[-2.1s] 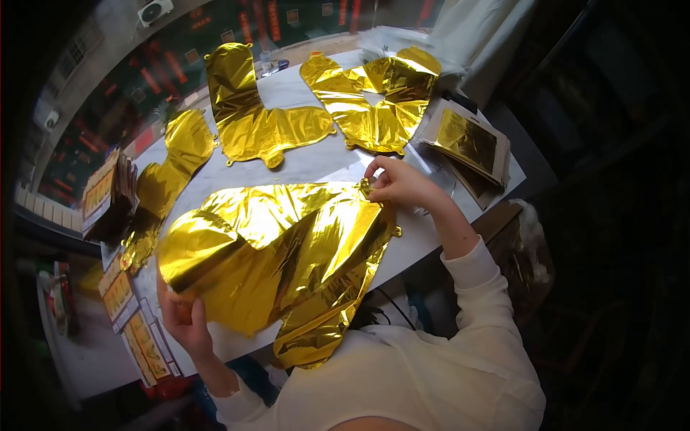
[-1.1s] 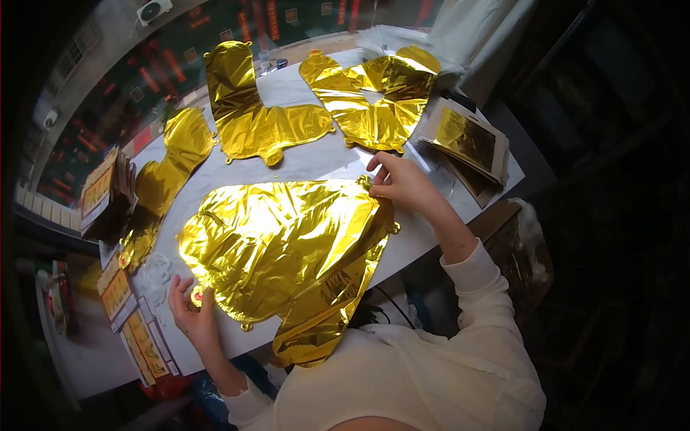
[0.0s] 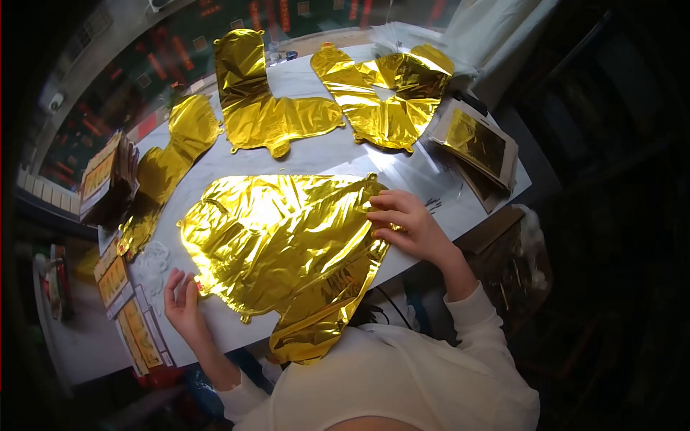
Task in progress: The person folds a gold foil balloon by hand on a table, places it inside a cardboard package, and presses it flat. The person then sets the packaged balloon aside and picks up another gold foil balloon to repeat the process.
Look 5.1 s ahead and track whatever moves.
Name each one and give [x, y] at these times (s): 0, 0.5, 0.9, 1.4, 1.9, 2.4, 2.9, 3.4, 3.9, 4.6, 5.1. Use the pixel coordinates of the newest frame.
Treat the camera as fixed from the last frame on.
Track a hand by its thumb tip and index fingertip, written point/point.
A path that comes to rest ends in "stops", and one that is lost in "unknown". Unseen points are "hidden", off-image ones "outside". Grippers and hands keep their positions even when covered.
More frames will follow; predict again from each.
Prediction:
gold foil letter F balloon: [165, 168] [165, 168] [165, 168] [165, 168] [165, 169] [165, 169] [160, 178] [159, 168] [178, 91] [230, 35] [373, 61]
left hand: [189, 283]/[179, 272] [188, 280]/[177, 269] [188, 278]/[179, 268] [147, 275]/[143, 268] [125, 255]/[127, 242] [124, 248]/[124, 242] [120, 225]/[118, 219] [156, 224]/[138, 209] [144, 217]/[140, 202] [165, 144]/[166, 120] [133, 211]/[124, 205]
right hand: [378, 236]/[371, 216] [377, 237]/[371, 219] [378, 235]/[373, 217] [378, 226]/[373, 221] [393, 245]/[392, 242] [383, 253]/[380, 250] [167, 239]/[158, 204] [131, 196]/[131, 193] [178, 15]/[175, 23] unknown

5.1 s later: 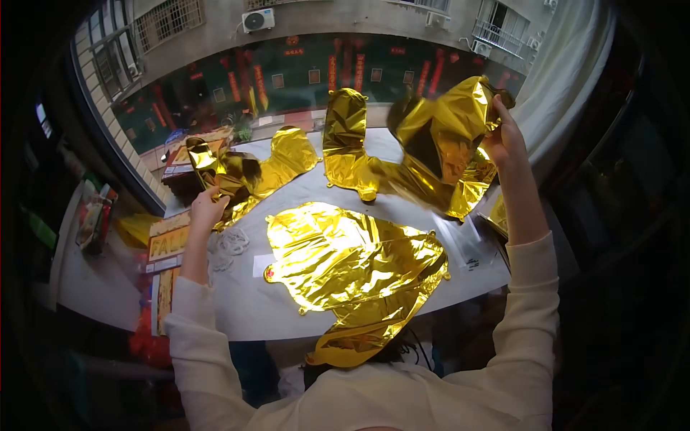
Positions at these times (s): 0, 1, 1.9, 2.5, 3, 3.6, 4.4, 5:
gold foil letter F balloon: [444, 145] [466, 211] [360, 258] [370, 257] [368, 257] [365, 257] [353, 259] [352, 259]
left hand: [225, 195]/[215, 187] [366, 298]/[361, 267] [284, 232]/[278, 210] [323, 299]/[319, 277] [326, 316]/[321, 291] [322, 313]/[319, 293] [314, 312]/[313, 291] [300, 311]/[292, 283]
right hand: [495, 97]/[484, 94] [532, 113]/[506, 101] [452, 259]/[462, 247] [435, 293]/[437, 268] [440, 287]/[441, 265] [441, 282]/[441, 263] stops

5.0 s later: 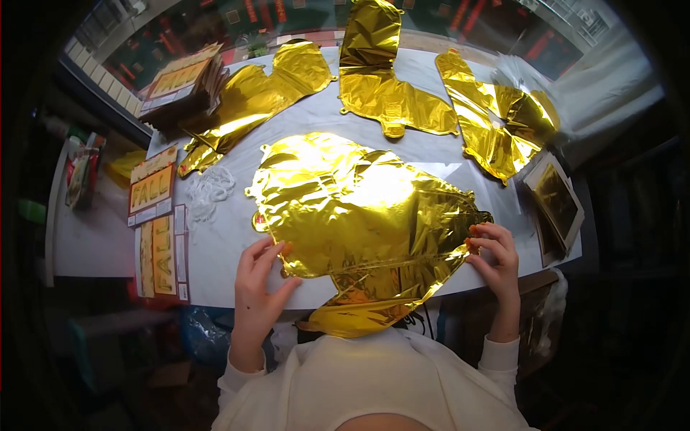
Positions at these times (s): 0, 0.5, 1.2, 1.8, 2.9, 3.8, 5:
large layered gold foil balloon: [372, 300] [372, 300] [372, 300] [372, 300] [372, 300] [382, 287] [383, 288]
gold foil letter F balloon: [364, 215] [365, 215] [367, 215] [364, 212] [364, 212] [357, 211] [374, 230]
left hand: [291, 280]/[283, 246] [294, 281]/[283, 247] [302, 279]/[268, 236] [288, 268]/[262, 227] [317, 308]/[319, 305] [357, 315]/[354, 274] [356, 325]/[353, 279]
right hand: [470, 258]/[474, 242] [470, 259]/[475, 243] [438, 267]/[437, 238] [416, 273]/[410, 240] [403, 186]/[390, 160] [330, 152]/[339, 139] [354, 256]/[354, 246]

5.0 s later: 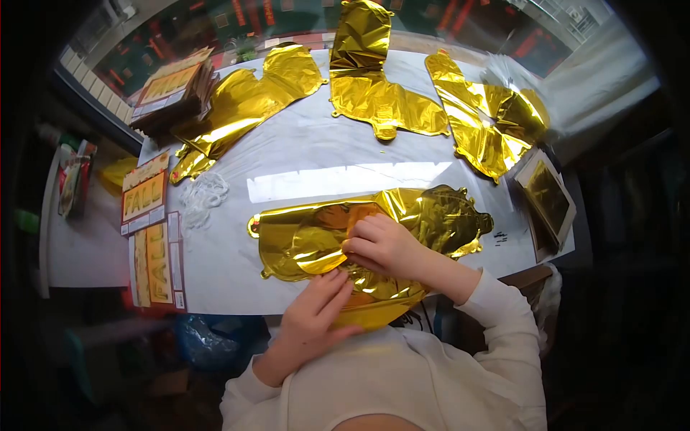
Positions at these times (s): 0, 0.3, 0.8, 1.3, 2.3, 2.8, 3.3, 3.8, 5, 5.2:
large layered gold foil balloon: [379, 289] [377, 284] [379, 278] [383, 274] [391, 276] [395, 272] [389, 277] [404, 264] [381, 280] [381, 280]
gold foil letter F balloon: [369, 232] [377, 226] [378, 223] [378, 227] [386, 226] [387, 224] [382, 227] stops
left hand: [355, 327]/[350, 281] [324, 251]/[331, 209] [330, 251]/[330, 206] stops
right hand: [350, 258]/[350, 249] [350, 260]/[350, 251] [367, 252]/[367, 239] [430, 198]/[422, 184] [390, 227]/[399, 187] [457, 221]/[462, 190] [473, 251]/[479, 239] [475, 246]/[479, 236] [403, 232]/[398, 194] [378, 244]/[369, 203]

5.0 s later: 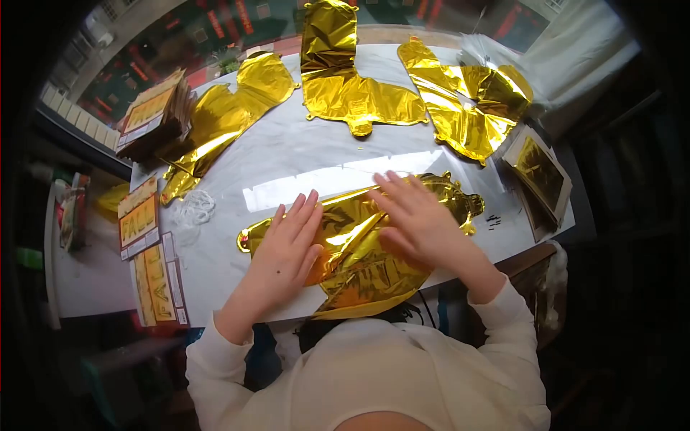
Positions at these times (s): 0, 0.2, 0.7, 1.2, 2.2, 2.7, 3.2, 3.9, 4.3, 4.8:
large layered gold foil balloon: [367, 278] [368, 278] [369, 278] [371, 273] [364, 285] [351, 276] [344, 271] [339, 256] [345, 257] hidden
left hand: [316, 248]/[321, 204] [319, 253]/[325, 209] [318, 253]/[325, 211] [319, 254]/[324, 212] [336, 275]/[325, 212] [328, 271]/[325, 212] [326, 265]/[326, 212] [309, 275]/[306, 204] [319, 274]/[326, 235] [315, 262]/[309, 219]
right hand: [386, 227]/[376, 189] [363, 242]/[349, 202] [362, 242]/[350, 201] [388, 221]/[394, 176] [407, 305]/[382, 283] [369, 254]/[378, 250] [351, 238]/[344, 229] [330, 230]/[334, 217] [330, 226]/[330, 214] [348, 256]/[336, 227]

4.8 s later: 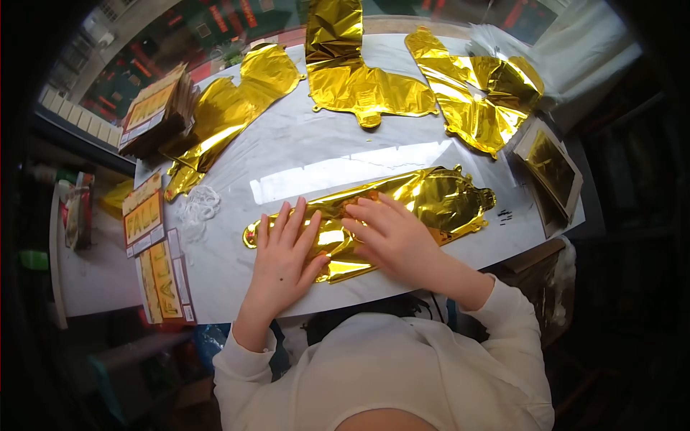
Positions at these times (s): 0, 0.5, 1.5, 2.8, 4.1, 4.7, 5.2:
left hand: [323, 258]/[317, 213] [315, 253]/[308, 207] [340, 274]/[318, 214] [338, 275]/[327, 222] unknown
right hand: [357, 252]/[344, 222] [352, 288]/[335, 244] [445, 242]/[443, 223] [438, 248]/[447, 244] [340, 274]/[313, 244] [341, 273]/[313, 243] [342, 256]/[325, 213]

